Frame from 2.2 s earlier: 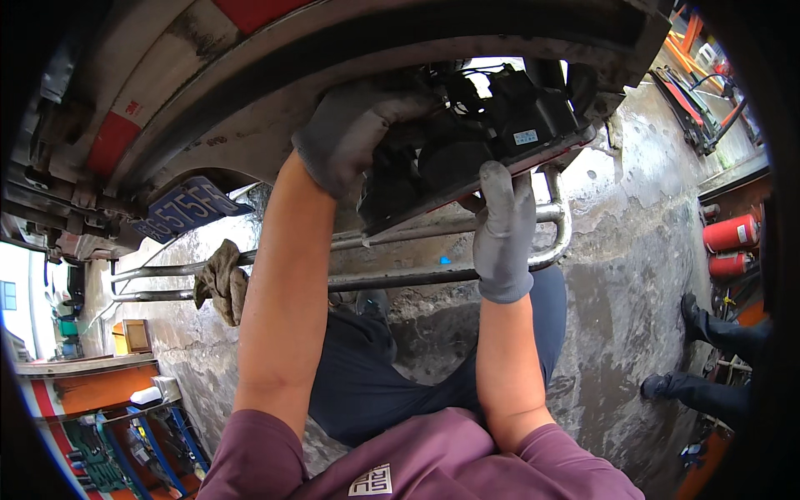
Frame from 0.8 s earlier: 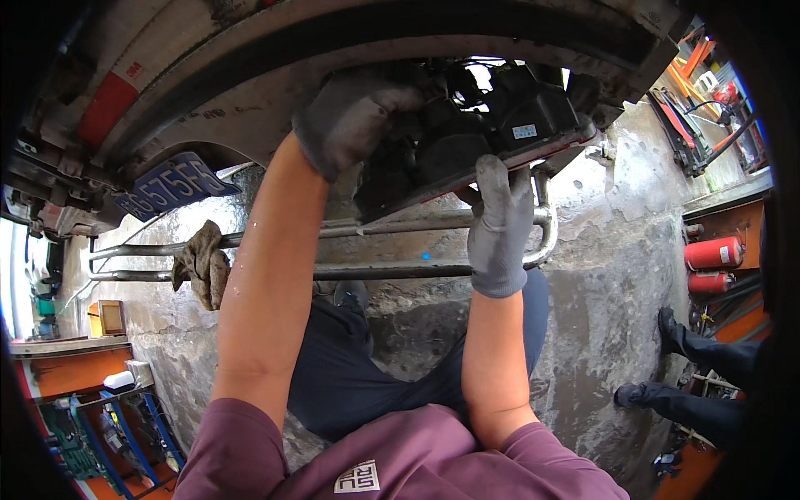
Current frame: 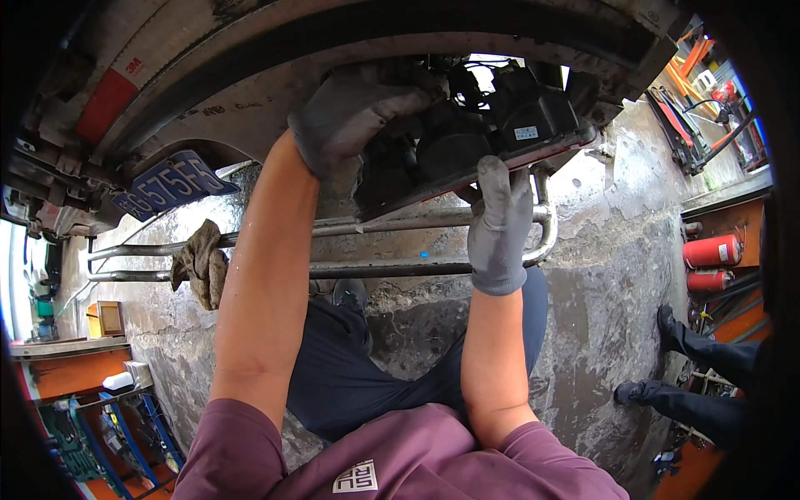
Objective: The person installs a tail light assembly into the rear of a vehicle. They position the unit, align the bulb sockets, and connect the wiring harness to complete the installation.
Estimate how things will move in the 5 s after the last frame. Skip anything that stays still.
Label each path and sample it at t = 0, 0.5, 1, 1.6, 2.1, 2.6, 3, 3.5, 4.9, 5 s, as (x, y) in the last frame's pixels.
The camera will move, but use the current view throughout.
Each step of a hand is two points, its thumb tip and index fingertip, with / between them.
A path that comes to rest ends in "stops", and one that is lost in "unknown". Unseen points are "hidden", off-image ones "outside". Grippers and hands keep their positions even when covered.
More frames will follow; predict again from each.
left hand: (428, 99)/(432, 89) (421, 98)/(428, 83) (428, 96)/(440, 79) (426, 89)/(438, 71) (429, 97)/(435, 77) (433, 97)/(429, 76) (431, 92)/(433, 84) (436, 85)/(434, 78) (433, 95)/(438, 76) (435, 97)/(442, 76)

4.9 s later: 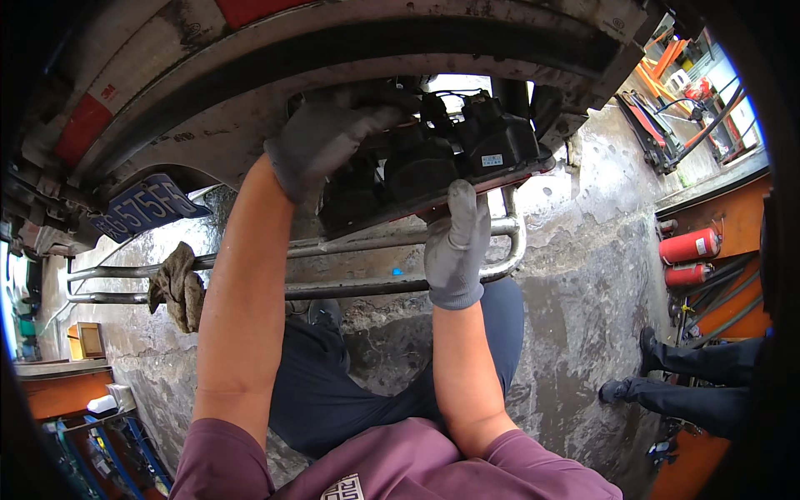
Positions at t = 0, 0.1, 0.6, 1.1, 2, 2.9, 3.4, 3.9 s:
black tail light assembly: (430, 167) (429, 168) (430, 166) (430, 166) (431, 163) (433, 168) (431, 177) (451, 162)
left hand: (395, 116)/(401, 96) (396, 118)/(404, 96) (389, 108)/(397, 105) (391, 119)/(398, 99) (404, 107)/(395, 90) (402, 106)/(404, 98) (403, 117)/(420, 108) (423, 108)/(429, 97)
right hand: (464, 184)/(450, 179) (466, 186)/(451, 178) (462, 185)/(448, 178) (460, 185)/(445, 173) (437, 177)/(459, 156) (445, 183)/(463, 162) (448, 195)/(464, 175) (480, 178)/(473, 169)

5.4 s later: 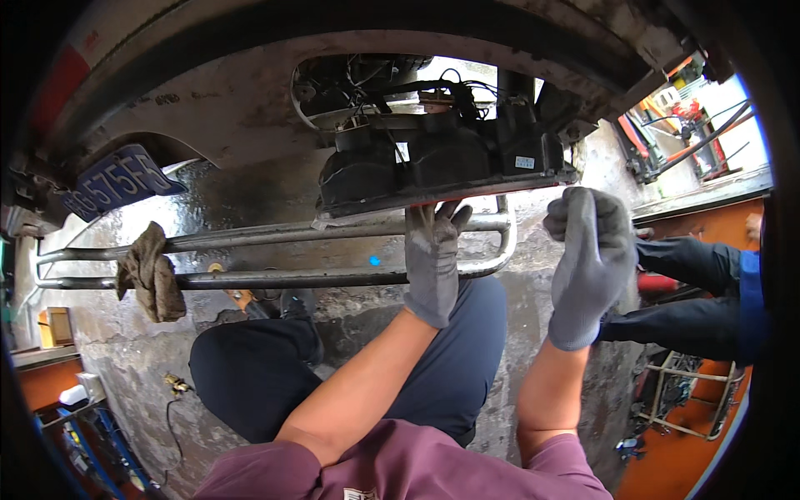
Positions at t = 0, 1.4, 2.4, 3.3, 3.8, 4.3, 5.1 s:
black tail light assembly: (446, 162) (427, 187) (417, 188) (422, 194) (419, 190) (423, 194) (433, 190)
pinkish-brown bulb socket with clear bulb: (435, 100) (444, 130) (437, 145) (434, 137) (470, 127) (457, 152) (522, 114)
left hand: (436, 215)/(437, 186) (437, 218)/(446, 181) (422, 246)/(428, 197) (441, 229)/(449, 224) (440, 230)/(440, 206) (462, 229)/(450, 230) (449, 231)/(450, 226)
right hand: (578, 192)/(566, 184) (436, 119)/(432, 108) (439, 131)/(431, 112) (432, 137)/(424, 106) (472, 114)/(462, 91) (467, 122)/(462, 100) (502, 129)/(491, 89)

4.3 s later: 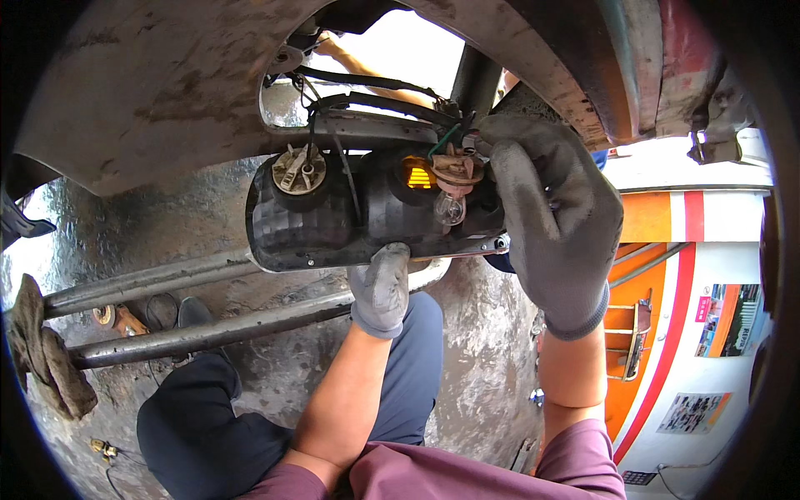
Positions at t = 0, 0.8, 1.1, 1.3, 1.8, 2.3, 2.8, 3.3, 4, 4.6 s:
black tail light assembly: (379, 210) (389, 205) (386, 208) (386, 208) (385, 209) (390, 211) (386, 212) (388, 213) (398, 206) (390, 211)
pinkish-brown bulb socket with clear bulb: (456, 176) (529, 146) (499, 134) (489, 123) (453, 156) (457, 134) (443, 133) (453, 131) (462, 130) (455, 127)
left hand: (426, 252)/(416, 256) (409, 253)/(414, 249) (408, 254)/(412, 245) (405, 257)/(410, 230) (407, 257)/(413, 238) (422, 257)/(426, 244) (432, 252)/(435, 239) (452, 248)/(461, 221) (443, 244)/(452, 236) (458, 251)/(457, 238)
right hand: (510, 159)/(503, 127) (523, 165)/(520, 117) (528, 137)/(491, 104) (514, 115)/(472, 98) (484, 145)/(466, 120) (498, 142)/(476, 107) (480, 143)/(467, 116) (477, 123)/(491, 120) (487, 115)/(493, 133) (477, 120)/(475, 133)

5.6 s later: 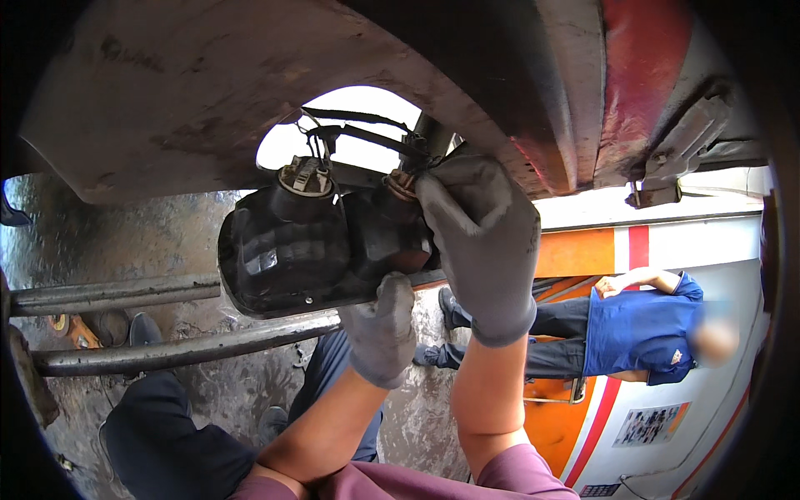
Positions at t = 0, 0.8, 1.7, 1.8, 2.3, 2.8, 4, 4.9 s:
left hand: (399, 288)/(402, 275) (406, 281)/(409, 260) (401, 283)/(402, 264) (404, 286)/(405, 264) (399, 284)/(404, 269) (400, 285)/(399, 273) (395, 285)/(394, 257) (399, 286)/(393, 264)
right hand: (434, 187)/(435, 185) (409, 179)/(403, 184) (411, 186)/(408, 190) (412, 187)/(407, 185) (420, 195)/(409, 177) (413, 192)/(404, 179) (410, 198)/(411, 193) (417, 185)/(411, 178)

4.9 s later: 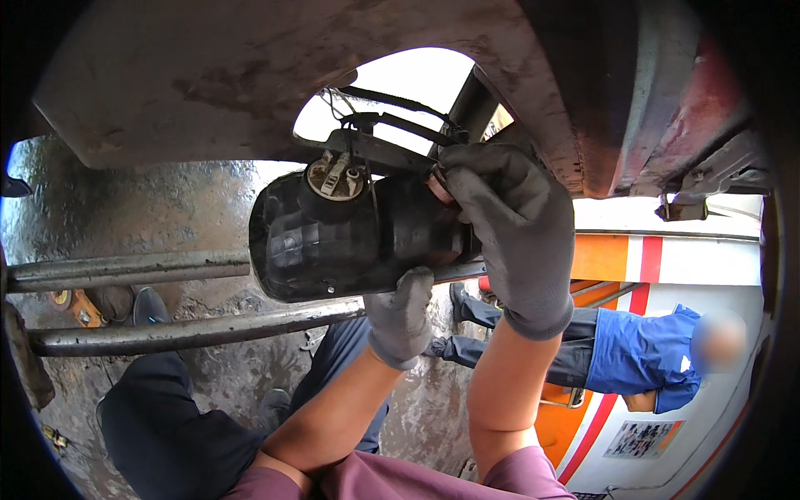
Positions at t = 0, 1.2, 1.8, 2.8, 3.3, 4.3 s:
black tail light assembly: (372, 235) (355, 236) (361, 233) (365, 234) (365, 236) (369, 240)
pinkish-brown bulb socket with clear bulb: (440, 185) (437, 187) (440, 187) (460, 186) (461, 152) (450, 177)
left hand: (427, 277)/(423, 253) (398, 277)/(397, 279) (401, 275)/(405, 270) (400, 275)/(396, 269) (401, 278)/(402, 265) (426, 275)/(421, 275)
right hand: (463, 171)/(456, 163) (451, 195)/(461, 168) (467, 206)/(456, 153) (480, 193)/(485, 161) (483, 170)/(490, 128) (479, 173)/(468, 157)

